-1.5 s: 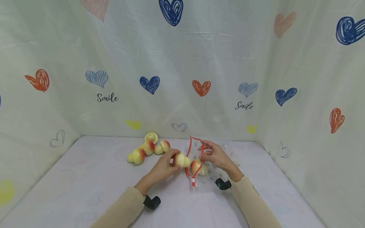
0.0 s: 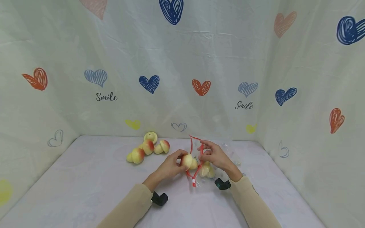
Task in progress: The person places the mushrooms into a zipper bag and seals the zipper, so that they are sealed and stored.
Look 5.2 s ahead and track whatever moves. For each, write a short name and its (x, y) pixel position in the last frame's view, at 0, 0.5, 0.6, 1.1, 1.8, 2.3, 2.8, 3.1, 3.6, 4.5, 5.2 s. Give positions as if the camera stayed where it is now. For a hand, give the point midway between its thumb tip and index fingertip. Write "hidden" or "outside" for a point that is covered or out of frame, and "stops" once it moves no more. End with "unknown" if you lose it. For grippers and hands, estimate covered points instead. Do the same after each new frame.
yellow mushroom with red cap: (190, 162) (191, 163) (191, 163) (191, 164) (195, 167) (197, 167) (198, 168) stops
left hand: (186, 163) (188, 163) (188, 163) (188, 164) (190, 167) (191, 167) (193, 168) (193, 168) (193, 168) (194, 168) (180, 165)

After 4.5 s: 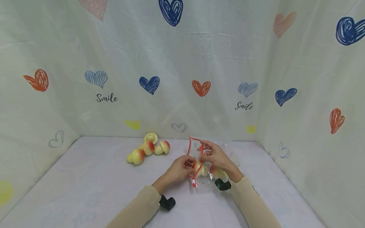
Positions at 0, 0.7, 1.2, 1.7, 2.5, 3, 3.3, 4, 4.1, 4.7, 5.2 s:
left hand: (194, 168) (181, 165) (177, 166) (169, 165) (153, 159) (145, 154) (140, 153) (135, 152) (134, 153) (134, 155) (134, 156)

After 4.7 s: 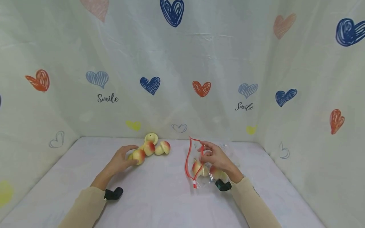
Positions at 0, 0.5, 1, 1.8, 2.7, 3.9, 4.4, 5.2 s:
yellow mushroom with red cap: (137, 157) (137, 157) (137, 157) (138, 158) (138, 158) (142, 159) (146, 158) (151, 161)
left hand: (134, 155) (135, 156) (135, 157) (135, 157) (135, 158) (140, 158) (144, 159) (150, 161)

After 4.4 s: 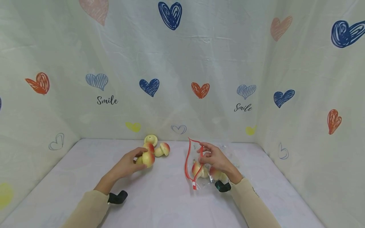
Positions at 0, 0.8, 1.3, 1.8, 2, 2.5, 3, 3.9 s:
yellow mushroom with red cap: (146, 160) (151, 162) (153, 162) (156, 164) (158, 164) (161, 167) (170, 167) (183, 165)
left hand: (144, 160) (150, 162) (152, 163) (155, 165) (156, 166) (160, 168) (169, 168) (183, 167)

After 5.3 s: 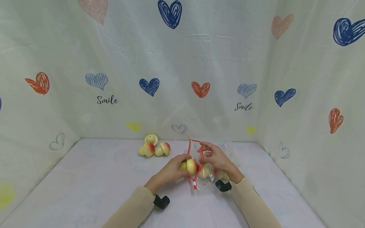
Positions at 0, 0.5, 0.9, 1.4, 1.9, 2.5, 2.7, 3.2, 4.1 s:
yellow mushroom with red cap: (189, 167) (190, 168) (191, 168) (192, 169) (193, 170) (195, 171) (195, 171) (196, 172) (198, 172)

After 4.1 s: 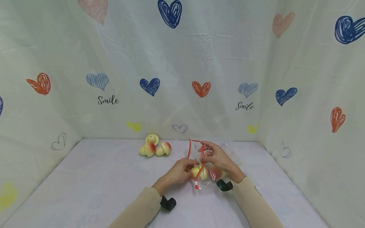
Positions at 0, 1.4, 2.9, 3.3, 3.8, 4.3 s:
left hand: (194, 171) (193, 171) (156, 160) (149, 157) (146, 152) (146, 151)

